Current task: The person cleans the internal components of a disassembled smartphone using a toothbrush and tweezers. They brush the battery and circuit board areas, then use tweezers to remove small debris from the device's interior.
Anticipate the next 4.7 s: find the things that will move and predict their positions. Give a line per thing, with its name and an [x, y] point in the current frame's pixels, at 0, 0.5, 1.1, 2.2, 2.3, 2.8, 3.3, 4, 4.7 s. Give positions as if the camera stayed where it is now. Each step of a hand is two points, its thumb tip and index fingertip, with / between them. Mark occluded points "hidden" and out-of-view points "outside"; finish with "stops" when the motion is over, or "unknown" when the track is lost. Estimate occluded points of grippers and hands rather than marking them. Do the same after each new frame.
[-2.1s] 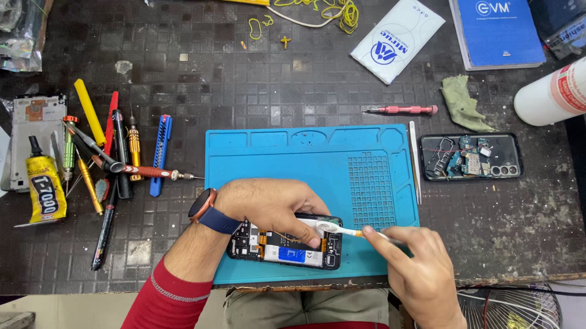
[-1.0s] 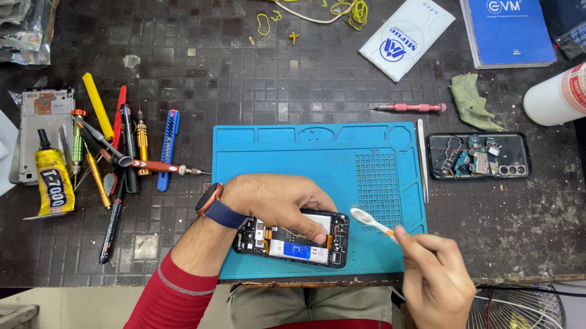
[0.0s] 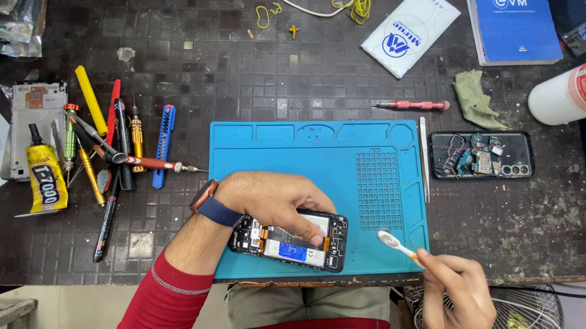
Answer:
white and orange toothbrush: [415, 258] [369, 256] [358, 278] [356, 250] [355, 256] [366, 293] [350, 275] [349, 291] [355, 312]
right hand: [426, 265]/[423, 248] [374, 279]/[377, 239] [365, 294]/[365, 258] [364, 277]/[363, 237] [364, 281]/[364, 240] [369, 312]/[370, 277] [357, 305]/[353, 270] [354, 309]/[358, 275] [360, 314]/[355, 286]

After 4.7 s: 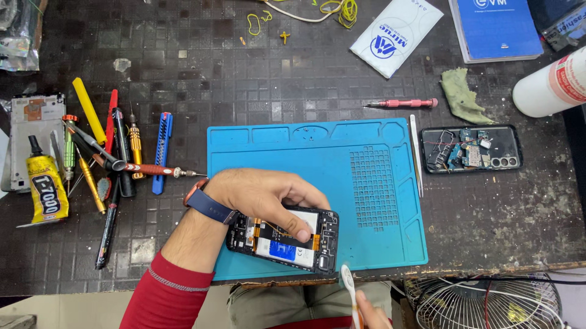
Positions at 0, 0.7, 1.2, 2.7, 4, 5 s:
opened black smartphone with exposed battery: [281, 237] [266, 260] [244, 270] [304, 199] [308, 183] [307, 192]
white and orange toothbrush: [355, 311] [345, 284] [346, 281] [347, 292] [308, 253] [335, 262]
left hand: [307, 243]/[331, 231] [266, 262]/[298, 254] [229, 265]/[254, 266] [323, 179]/[327, 167] [309, 139]/[335, 141] [326, 144]/[336, 155]
right hand: [359, 313]/[354, 285] [354, 297]/[352, 268] [355, 294]/[353, 265] [340, 295]/[359, 273] [313, 285]/[311, 236] [353, 291]/[326, 249]

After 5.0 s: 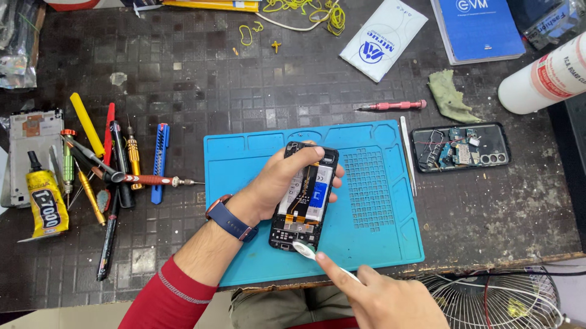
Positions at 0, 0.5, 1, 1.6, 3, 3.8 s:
white and orange toothbrush: [335, 266] [318, 258] [313, 256] [328, 256] [328, 287] [304, 276]
right hand: [354, 293]/[325, 253] [336, 286]/[302, 245] [332, 278]/[297, 241] [349, 282]/[315, 242] [346, 320]/[325, 278] [322, 308]/[301, 266]

